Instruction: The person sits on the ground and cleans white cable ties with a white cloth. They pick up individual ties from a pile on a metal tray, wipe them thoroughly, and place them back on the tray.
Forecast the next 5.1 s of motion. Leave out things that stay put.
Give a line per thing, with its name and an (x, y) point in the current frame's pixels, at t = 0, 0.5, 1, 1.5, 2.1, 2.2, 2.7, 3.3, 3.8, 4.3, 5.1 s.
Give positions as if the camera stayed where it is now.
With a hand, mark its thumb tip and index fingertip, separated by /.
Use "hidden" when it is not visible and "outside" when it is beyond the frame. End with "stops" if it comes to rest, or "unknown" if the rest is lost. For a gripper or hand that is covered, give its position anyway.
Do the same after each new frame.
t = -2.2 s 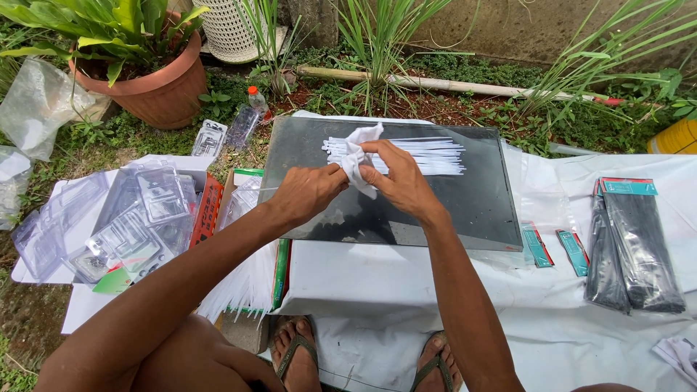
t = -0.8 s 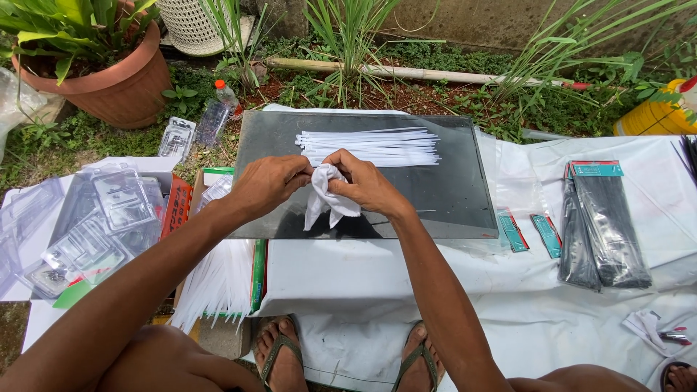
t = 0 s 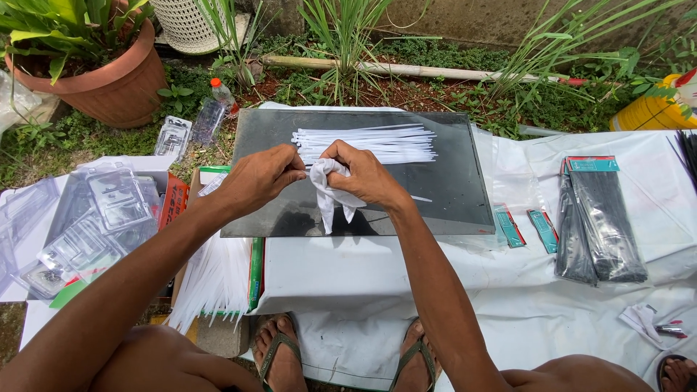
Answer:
white cloth: (329, 188) (327, 185) (315, 187) (313, 185) (338, 176) (356, 173) (320, 180) (352, 186) (335, 174) (322, 193) (379, 188)
white cable tie: (348, 183) (357, 181) (357, 184) (356, 182) (343, 166) (335, 155) (367, 177) (373, 178) (352, 182) (352, 191) (332, 172)
left hand: (301, 175)/(296, 168) (296, 173)/(289, 173) (293, 164)/(286, 173) (294, 160)/(287, 169) (271, 149)/(267, 157) (258, 145)/(255, 154) (301, 163)/(298, 171) (290, 169)/(285, 170) (302, 178)/(298, 175) (304, 181)/(298, 179) (262, 172)/(257, 167)
right hand: (330, 178)/(323, 164) (328, 179)/(322, 165) (317, 180)/(309, 166) (316, 176)/(308, 161) (341, 171)/(336, 157) (359, 168)/(355, 155) (319, 175)/(315, 161) (347, 180)/(342, 170) (332, 166)/(331, 147) (311, 182)/(314, 171) (364, 176)/(372, 173)

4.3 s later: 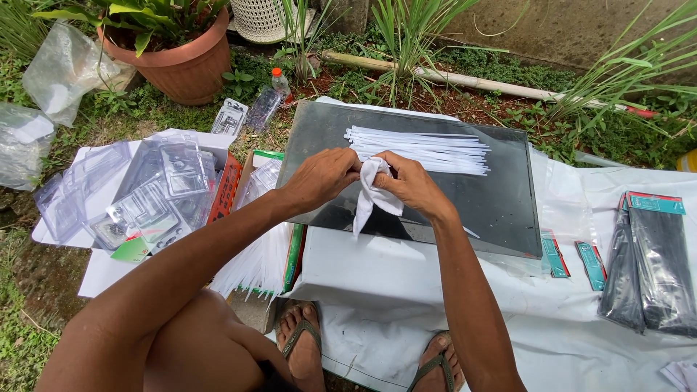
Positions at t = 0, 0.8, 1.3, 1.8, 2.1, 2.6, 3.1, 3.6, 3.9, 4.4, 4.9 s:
white cloth: (372, 191) (428, 195) (451, 198) (378, 226) (378, 223) (389, 226) stops
white cable tie: (405, 193) (386, 172) (379, 138) (415, 165) hidden hidden hidden hidden hidden hidden hidden
left hand: (360, 177)/(355, 173) (319, 163)/(315, 157) (324, 152)/(321, 150) (358, 162)/(358, 159) (350, 162)/(353, 150) (350, 164)/(350, 148) (354, 166)/(353, 141) (346, 153)/(335, 120) (353, 158)/(341, 119) (325, 158)/(333, 152) (253, 240)/(274, 233)
right hand: (367, 178)/(370, 168) (418, 180)/(425, 178) (439, 182)/(447, 177) (366, 224)/(374, 216) (365, 223)/(373, 214) (390, 168)/(388, 149) (385, 164)/(383, 144) (381, 166)/(390, 133) (384, 162)/(390, 138) (381, 163)/(387, 151) (370, 207)/(378, 200)

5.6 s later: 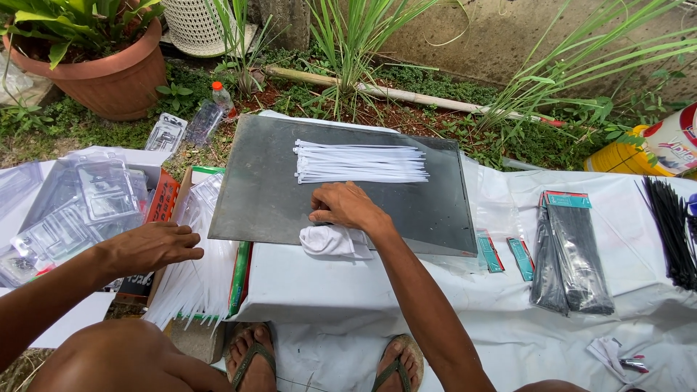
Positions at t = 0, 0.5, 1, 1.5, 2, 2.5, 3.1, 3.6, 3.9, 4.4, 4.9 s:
white cloth: (334, 241) (334, 241) (334, 241) (334, 241) (297, 224) (292, 187) (277, 201) (287, 204) (300, 196) (280, 205) (361, 186)
white cable tie: hidden (225, 206) (325, 170) (330, 198) (340, 204) (332, 194) (322, 203) (330, 204) (335, 193) (345, 206) (322, 174)
left hand: (180, 254)/(192, 255) (249, 207)/(245, 204) (252, 187)/(255, 189) (268, 208)/(275, 204) (276, 215)/(275, 211) (279, 194)/(273, 189) (276, 200)/(268, 194) (277, 196)/(277, 199) (261, 183)/(258, 195) (271, 183)/(270, 191) (236, 161)/(237, 173)
right hand: (311, 216)/(319, 213) (253, 208)/(255, 190) (355, 151)/(351, 157) (351, 201)/(370, 213) (311, 220)/(297, 205) (309, 188)/(309, 166) (290, 202)/(288, 197) (296, 206)/(298, 201) (309, 194)/(315, 190) (293, 198)/(296, 198) (369, 180)/(372, 184)

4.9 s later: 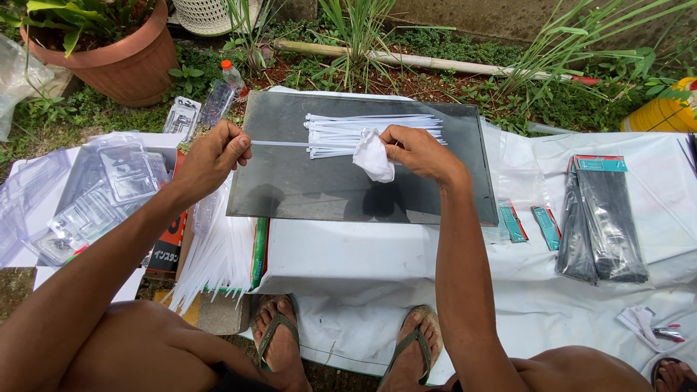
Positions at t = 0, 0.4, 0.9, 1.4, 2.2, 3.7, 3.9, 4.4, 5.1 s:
white cloth: (372, 156) (420, 130) (295, 153) (303, 168) (417, 101) (332, 134) (378, 112) (336, 134) (406, 114)
white cable tie: (332, 145) (328, 136) (341, 149) (343, 160) (263, 74) (352, 102) (426, 63) (379, 94) (350, 143)
left hand: (246, 135)/(247, 147) (226, 136)/(229, 142) (282, 146)/(281, 145) (274, 143)/(274, 139) (216, 108)/(210, 105) (307, 174)/(306, 176) (292, 189)/(294, 189) (313, 158)/(315, 159) (276, 170)/(277, 175)
right hand: (381, 149)/(384, 152) (423, 125)/(423, 128) (304, 142)/(303, 139) (314, 156)/(321, 160) (424, 101)/(418, 112) (332, 137)/(336, 129) (379, 113)/(377, 111) (340, 132)/(334, 131) (413, 109)/(406, 111)

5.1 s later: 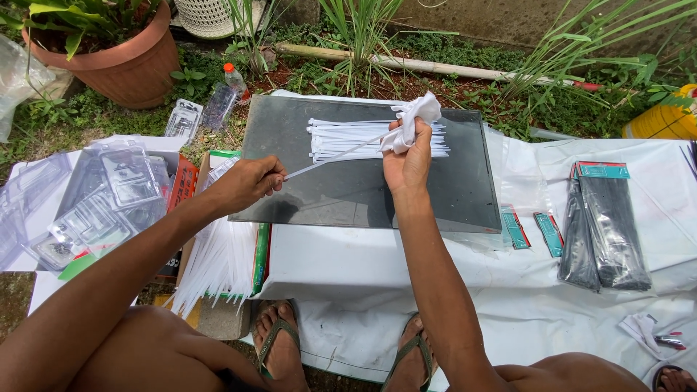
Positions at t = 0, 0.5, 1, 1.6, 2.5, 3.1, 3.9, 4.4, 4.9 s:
white cloth: (411, 121) (377, 129) (322, 153) (397, 125) (322, 156) (403, 123) (314, 165) (318, 169) (308, 170)
white cable tie: (354, 149) (311, 105) (375, 106) (363, 138) (357, 92) (369, 133) (345, 121) (355, 108) (339, 115)
left hand: (279, 176)/(280, 181) (277, 154)/(282, 158) (300, 172)/(301, 176) (279, 165)/(283, 160) (306, 171)/(303, 166) (293, 174)/(293, 171) (303, 169)/(299, 166) (307, 174)/(304, 172) (295, 165)/(293, 165)
right hand: (417, 116)/(410, 118) (389, 123)/(375, 123) (314, 151)/(314, 149) (401, 112)/(395, 115) (315, 151)/(313, 148) (406, 112)/(399, 109) (315, 154)/(309, 152) (310, 157)/(311, 159) (304, 174)/(301, 154)

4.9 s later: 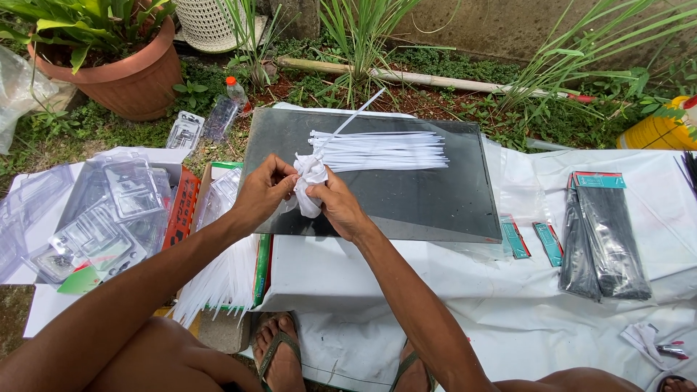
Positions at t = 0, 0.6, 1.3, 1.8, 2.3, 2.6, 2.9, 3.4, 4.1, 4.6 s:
white cloth: (309, 182) (318, 181) (316, 177) (369, 143) (432, 127) (317, 154) (322, 160) (401, 132) (413, 153) (324, 170)
white cable tie: (340, 128) (366, 120) (368, 123) (378, 136) (345, 131) (328, 94) (374, 105) (372, 145) (325, 62) (376, 105)
left hand: (296, 177)/(294, 177) (311, 187)/(305, 183) (310, 186)/(307, 182) (299, 183)/(298, 179) (261, 160)/(263, 158) (286, 152)/(287, 151) (304, 173)/(304, 171) (293, 183)/(291, 180) (256, 135)/(259, 138) (306, 173)/(307, 178)
right hand: (305, 186)/(302, 166) (309, 174)/(314, 164) (314, 171)/(313, 165) (378, 135)/(377, 129) (456, 125)/(448, 126) (340, 154)/(330, 151) (314, 164)/(317, 159) (401, 125)/(402, 124) (427, 145)/(418, 143) (316, 164)/(315, 160)

